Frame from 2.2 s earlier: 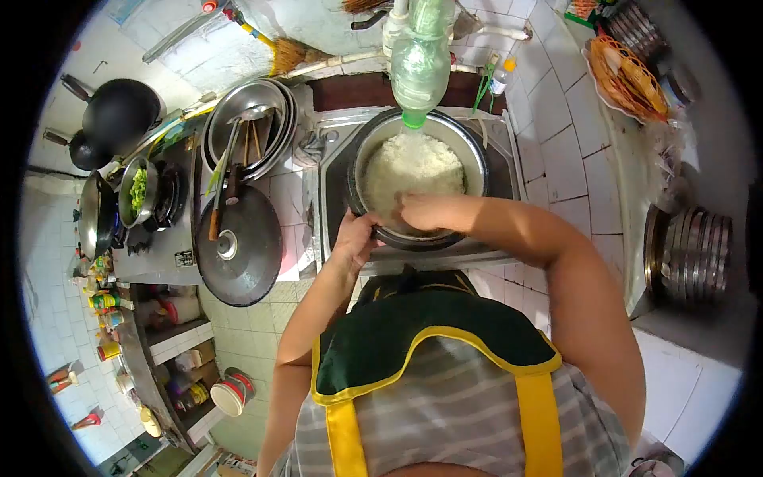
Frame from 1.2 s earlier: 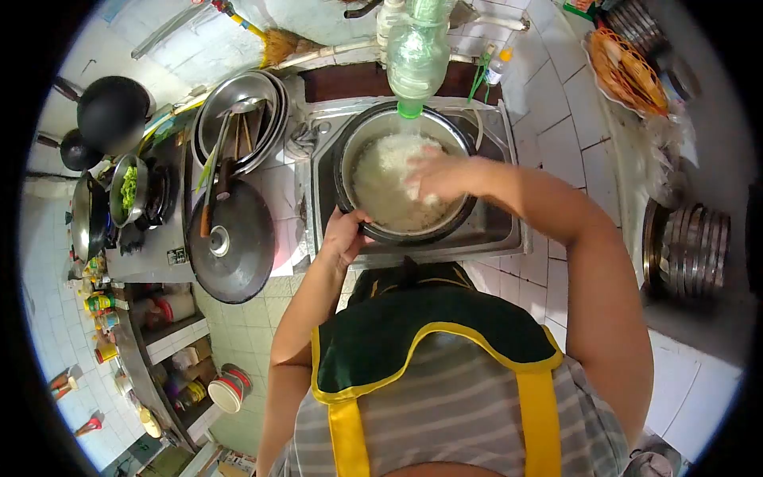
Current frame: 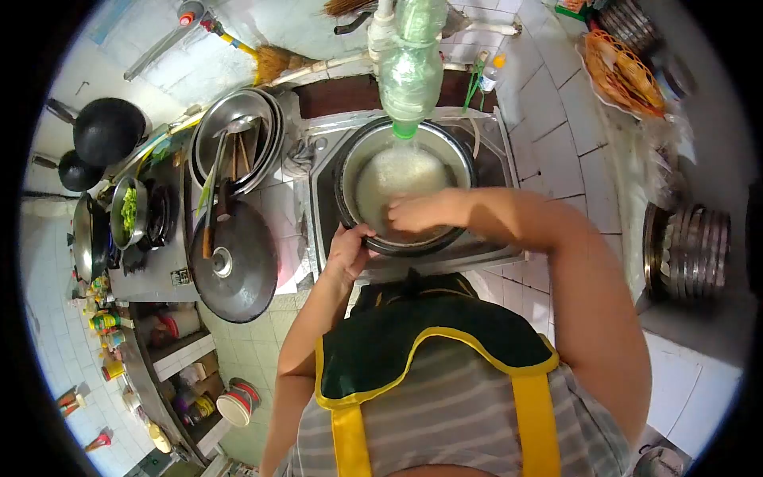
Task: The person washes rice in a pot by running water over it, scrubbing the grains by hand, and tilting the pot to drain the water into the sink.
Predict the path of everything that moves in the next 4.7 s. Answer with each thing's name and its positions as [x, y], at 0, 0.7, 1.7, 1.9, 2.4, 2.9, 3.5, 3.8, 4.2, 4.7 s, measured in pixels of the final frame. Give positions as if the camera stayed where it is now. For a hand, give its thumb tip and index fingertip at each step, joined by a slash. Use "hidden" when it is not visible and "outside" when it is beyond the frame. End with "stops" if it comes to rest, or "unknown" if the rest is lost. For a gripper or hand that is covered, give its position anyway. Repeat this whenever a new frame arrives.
right hand: [407, 227]/[404, 226] [403, 160]/[401, 158] [390, 198]/[385, 190] [397, 211]/[390, 206] [358, 193]/[363, 190] [399, 164]/[399, 163] [398, 159]/[402, 155] [412, 215]/[400, 215] [406, 203]/[400, 194] [394, 199]/[391, 196]

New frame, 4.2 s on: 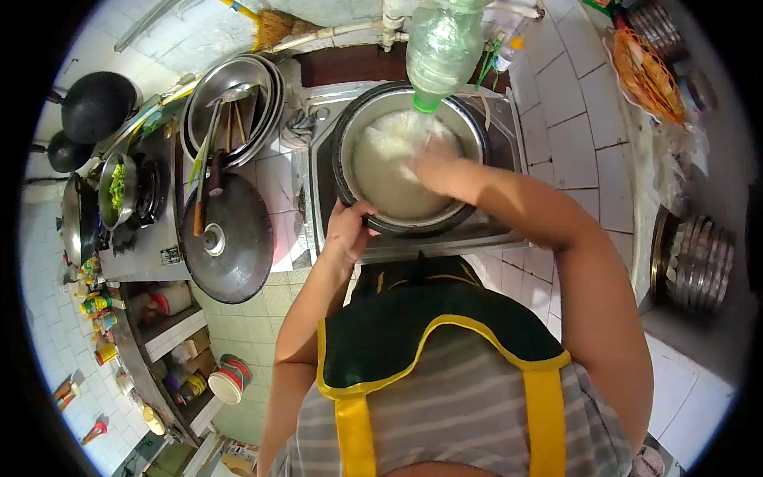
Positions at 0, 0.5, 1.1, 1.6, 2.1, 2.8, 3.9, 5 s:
right hand: [413, 181]/[407, 171] [403, 176]/[399, 173] [413, 206]/[397, 203] [419, 191]/[408, 182] [411, 180]/[411, 180] [415, 207]/[411, 205] [371, 162]/[363, 157] [412, 196]/[399, 187]

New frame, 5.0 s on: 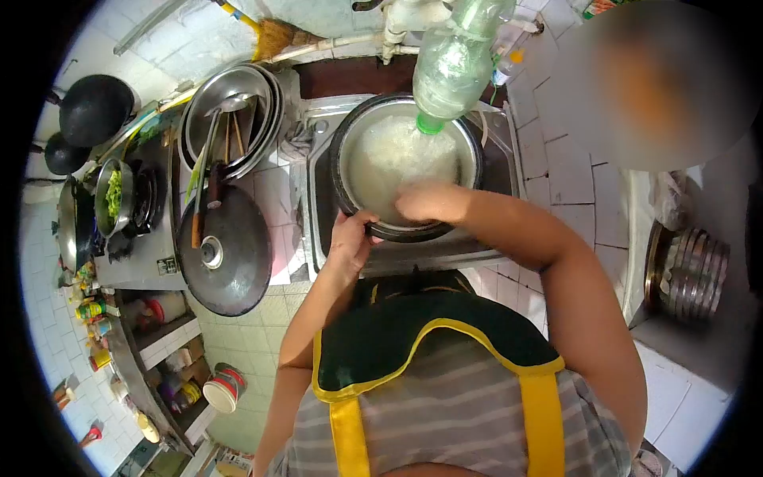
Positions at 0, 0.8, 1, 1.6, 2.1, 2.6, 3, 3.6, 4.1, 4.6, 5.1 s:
right hand: [411, 212]/[398, 203] [423, 202]/[412, 196] [404, 158]/[395, 149] [408, 152]/[407, 151] [424, 199]/[402, 187] [403, 190]/[392, 179] [420, 204]/[400, 190] [418, 207]/[406, 195] [424, 199]/[414, 193] [405, 206]/[385, 187] [404, 181]/[408, 164]

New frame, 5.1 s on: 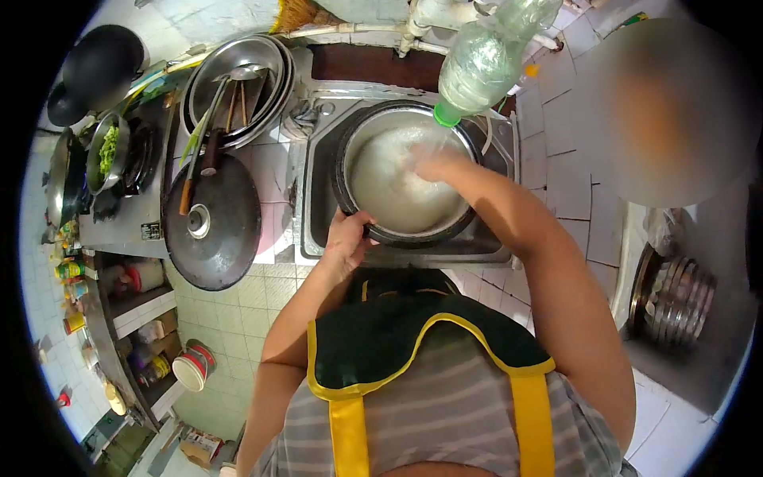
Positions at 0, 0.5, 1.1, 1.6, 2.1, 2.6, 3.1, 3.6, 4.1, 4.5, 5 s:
black-rimmed metal pot of rice: [408, 173] [407, 176] [424, 178] [417, 177] [409, 171] [387, 186] [377, 205] [386, 208] [391, 209] [395, 211] [398, 210]
left hand: [373, 215]/[368, 199] [377, 217]/[370, 200] [389, 221]/[383, 205] [383, 219]/[378, 203] [372, 219]/[367, 202] [355, 235]/[351, 220] [349, 257]/[345, 241] [358, 258]/[357, 244] [360, 257]/[364, 250] [366, 256]/[371, 250] [371, 256]/[377, 250]
right hand: [406, 173]/[412, 157] [413, 147]/[416, 141] [409, 214]/[394, 200] [451, 151]/[441, 144] [483, 50]/[480, 33] [458, 179]/[454, 172] [444, 203]/[442, 182] [445, 202]/[444, 182] [451, 201]/[449, 179] [454, 195]/[453, 174] [457, 189]/[462, 165]

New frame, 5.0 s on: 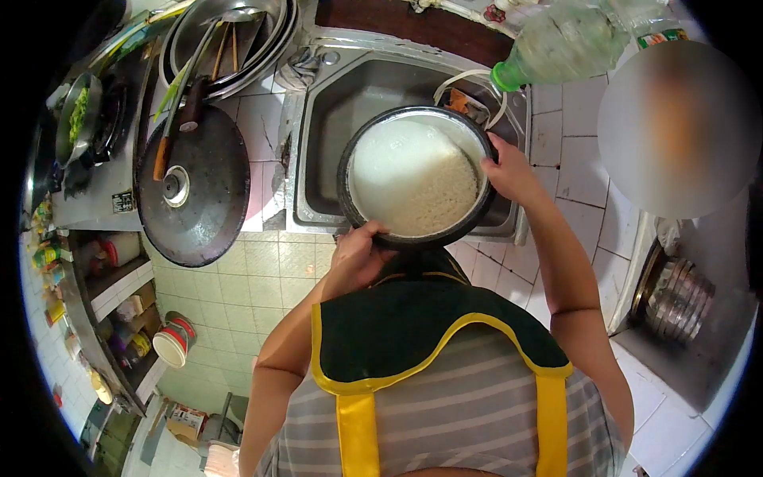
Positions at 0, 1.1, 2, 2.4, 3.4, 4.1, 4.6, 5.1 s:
black-rimmed metal pot of rice: [417, 176] [424, 173] [429, 169] [434, 165] [476, 148] [487, 137] [491, 128] [494, 122]
left hand: [384, 228]/[389, 220] [393, 223]/[397, 217] [396, 219]/[402, 216] [399, 217]/[404, 216] [427, 200]/[428, 200] [441, 188]/[437, 189] [443, 180]/[446, 176] [446, 180]/[450, 174]
right hand: [484, 159]/[489, 134] [492, 152]/[498, 127] [492, 146]/[500, 119] [495, 141]/[503, 117] [545, 131]/[554, 101] [554, 122]/[566, 90] [559, 116]/[572, 84] [565, 114]/[577, 80]

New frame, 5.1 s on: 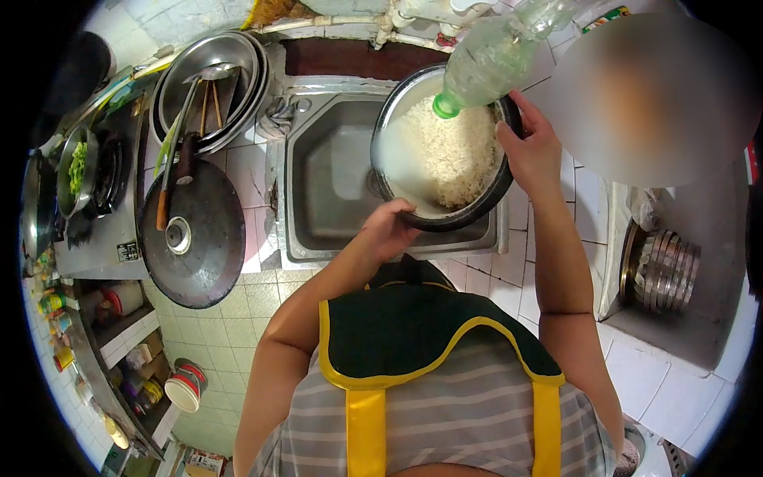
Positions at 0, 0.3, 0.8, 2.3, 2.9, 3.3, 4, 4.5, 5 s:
black-rimmed metal pot of rice: [445, 147] [447, 144] [453, 138] [459, 127] [461, 126] [463, 124] [471, 125] [478, 133] [429, 167]
left hand: [413, 204]/[417, 199] [415, 203]/[419, 197] [421, 197]/[423, 193] [427, 190]/[429, 183] [428, 190]/[432, 180] [428, 190]/[433, 181] [436, 190]/[440, 181] [431, 186]/[436, 185] [393, 218]/[392, 208]
right hand: [502, 126]/[511, 93] [506, 128]/[532, 81] [511, 125]/[544, 80] [521, 114]/[561, 68] [522, 113]/[561, 65] [524, 111]/[564, 62] [531, 112]/[573, 63] [549, 124]/[587, 84] [484, 32]/[472, 25]

